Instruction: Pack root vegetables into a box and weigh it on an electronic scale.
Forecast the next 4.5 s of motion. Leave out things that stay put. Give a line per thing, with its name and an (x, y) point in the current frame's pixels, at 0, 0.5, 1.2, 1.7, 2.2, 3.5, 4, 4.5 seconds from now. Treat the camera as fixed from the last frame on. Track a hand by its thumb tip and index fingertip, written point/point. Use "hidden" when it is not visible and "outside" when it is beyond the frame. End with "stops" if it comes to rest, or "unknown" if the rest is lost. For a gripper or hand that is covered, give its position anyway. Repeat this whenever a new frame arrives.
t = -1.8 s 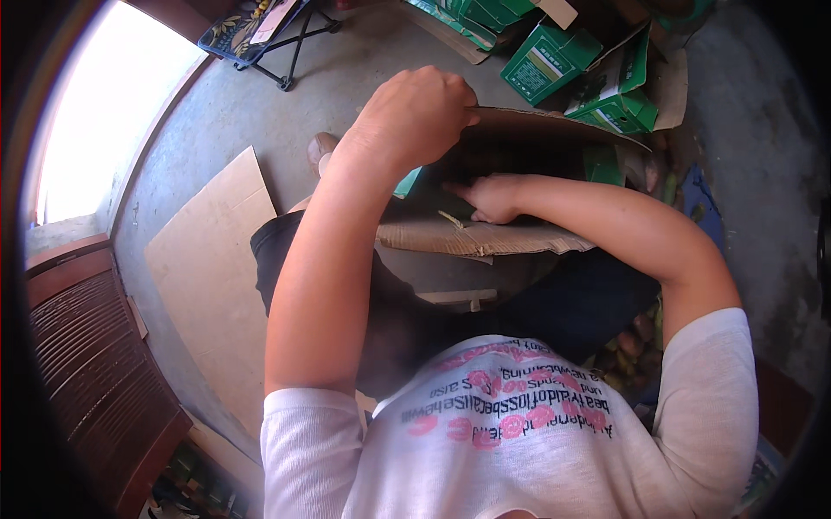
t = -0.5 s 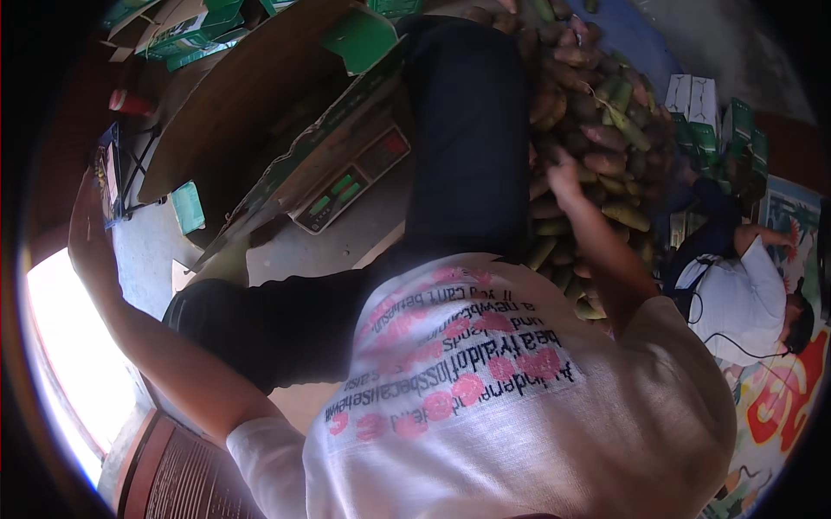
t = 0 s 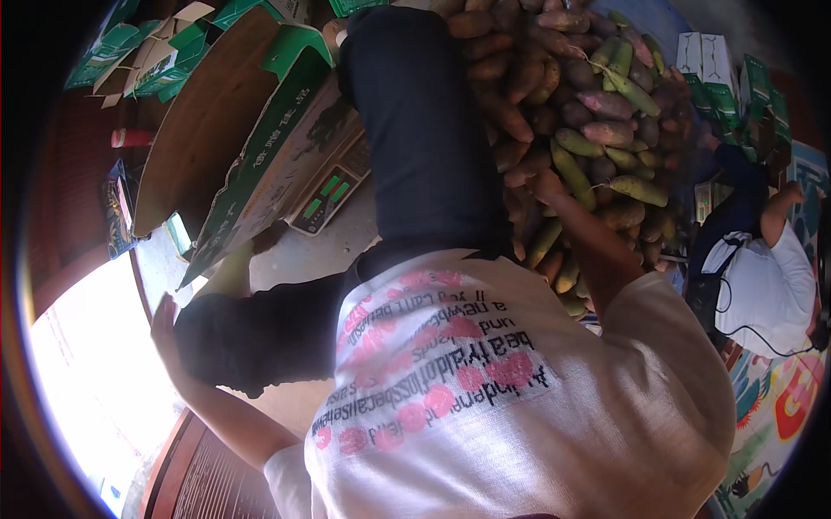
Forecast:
reddish sweet potato: hidden hidden hidden outside (263, 153) hidden hidden hidden
left hand: (145, 306)/(146, 292) (162, 317)/(162, 305) (135, 268)/(131, 252) (155, 170)/(146, 151) (160, 172)/(158, 167) (113, 229)/(108, 211) (164, 292)/(164, 281) (163, 297)/(165, 284)
right hand: (522, 185)/(523, 175) (504, 204)/(517, 182) (540, 185)/(543, 153) outside (277, 131)/(257, 117) (526, 208)/(524, 195) (500, 226)/(506, 210) (500, 232)/(505, 215)

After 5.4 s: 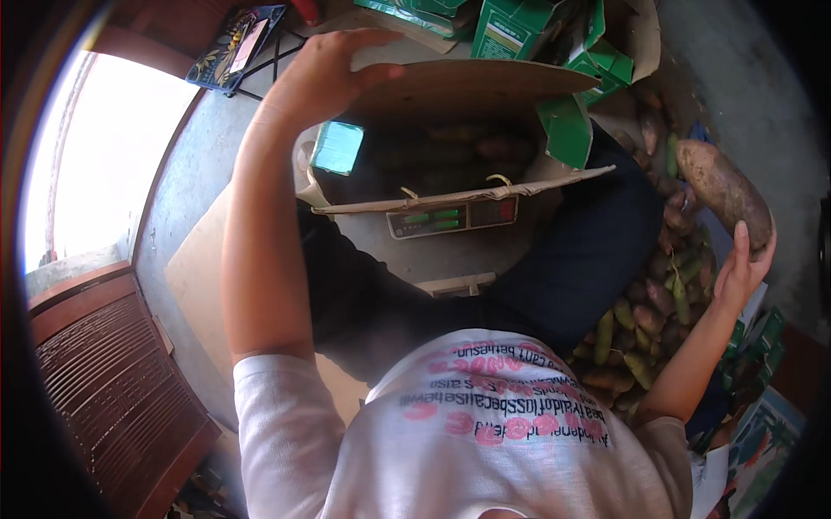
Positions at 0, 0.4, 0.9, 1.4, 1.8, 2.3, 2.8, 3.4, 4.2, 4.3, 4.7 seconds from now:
long brown sweet potato: (725, 195) (484, 126) hidden hidden hidden hidden hidden hidden hidden hidden hidden
green radish: hidden hidden hidden hidden hidden hidden hidden hidden (661, 142) (513, 132) hidden
left hand: (393, 68)/(397, 33) (391, 80)/(388, 71) (386, 82)/(388, 75) (320, 47)/(320, 33) (267, 135)/(272, 120) (254, 170)/(268, 168) (244, 182)/(256, 181) (241, 177)/(256, 176) (370, 67)/(370, 26) (380, 87)/(382, 63) (383, 87)/(387, 78)
right hand: (739, 221)/(760, 204) (501, 148)/(492, 90) (545, 110)/(536, 57) (628, 276)/(636, 264) (552, 318)/(554, 308) (549, 311)/(555, 300) (594, 330)/(612, 324) (574, 326)/(601, 327) (678, 185)/(684, 111) (571, 161)/(543, 95) (464, 144)/(441, 112)

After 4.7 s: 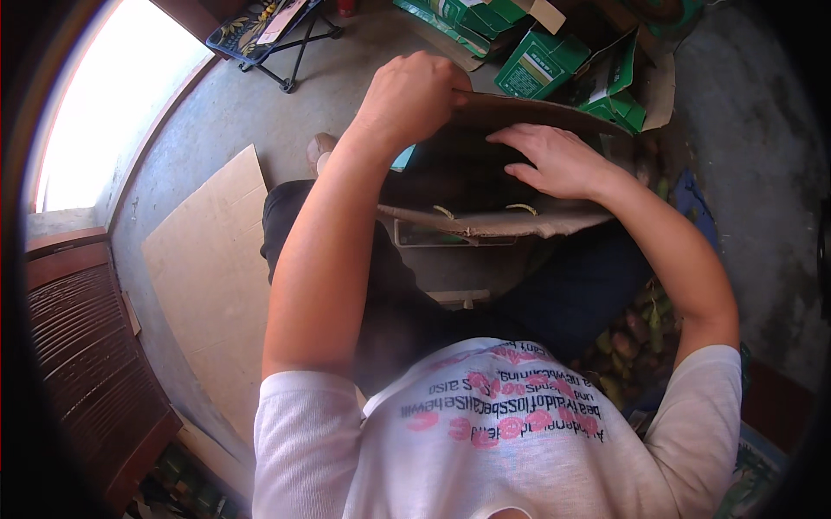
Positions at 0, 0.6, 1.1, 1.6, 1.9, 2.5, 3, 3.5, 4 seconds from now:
green and white cardboard box: (500, 169) (489, 162) (489, 162) (489, 162) (489, 162) (496, 148) (291, 110) (219, 358) (298, 467)
left hand: (458, 98)/(461, 90) (430, 50)/(432, 30) (344, 44)/(344, 25) (339, 49)/(339, 30) (354, 26)/outside (427, 78)/(413, 71) (197, 130)/(186, 131) (149, 385)/(144, 388) (243, 464)/(244, 460)
right hand: (515, 168)/(497, 134) (660, 276)/(671, 262) (566, 344)/(566, 337) (591, 307)/(593, 300) (676, 248)/(692, 225) (600, 200)/(594, 199) (409, 81)/(410, 89) (263, 369)/(267, 369) (320, 477)/(307, 474)

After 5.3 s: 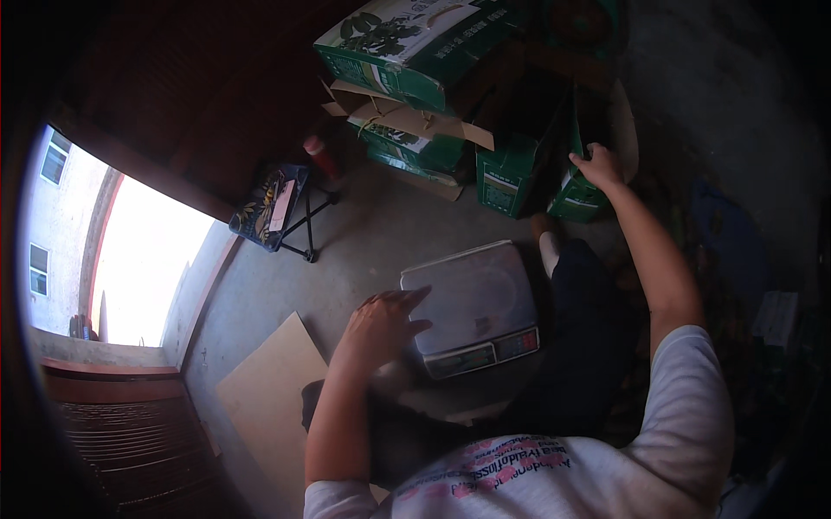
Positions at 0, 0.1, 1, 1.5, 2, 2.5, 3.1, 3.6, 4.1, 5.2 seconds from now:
green and white cardboard box: (587, 162) (581, 162) (714, 166) (485, 237) (459, 289) (469, 307) (476, 307) stops
left hand: (427, 323)/(425, 285) (433, 319)/(433, 281) (443, 312)/(442, 267) (372, 313)/(307, 252) (373, 344)/(373, 334) (379, 368)/(385, 357) (300, 332)/(302, 329) (305, 364)/(308, 354) (311, 362)/(316, 350) (323, 365)/(324, 354)

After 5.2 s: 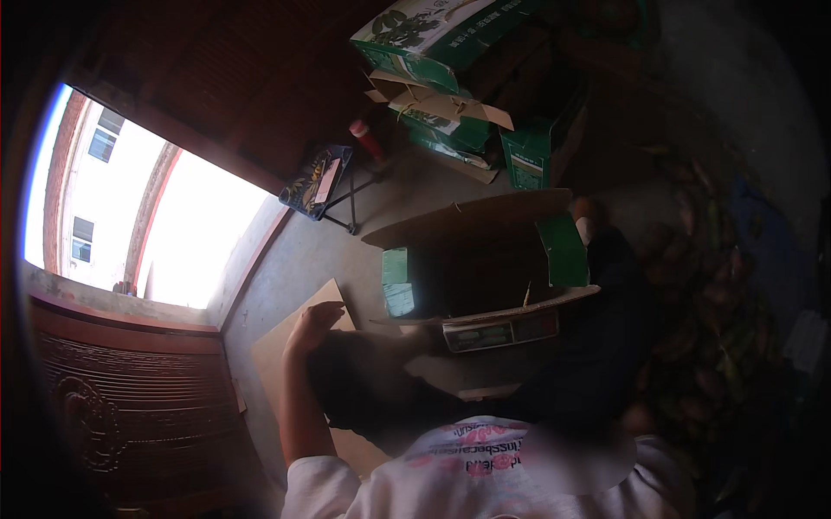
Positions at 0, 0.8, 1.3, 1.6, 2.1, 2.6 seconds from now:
green and white cardboard box: (480, 266) (480, 266) (478, 267) (477, 271) stops
large purple sweet potato: hidden (699, 375) (545, 225) (473, 278) hidden hidden
left hand: (339, 313)/(343, 304) (351, 254)/(349, 224) (408, 243)/(390, 194) (392, 234)/(395, 225) (379, 252)/(395, 226) (390, 242)/(392, 228)
right hand: (560, 170)/(568, 179) (719, 373)/(715, 362) (571, 274)/(556, 186) (483, 291)/(481, 259) (480, 304)/(473, 286) (472, 271)/(453, 237)

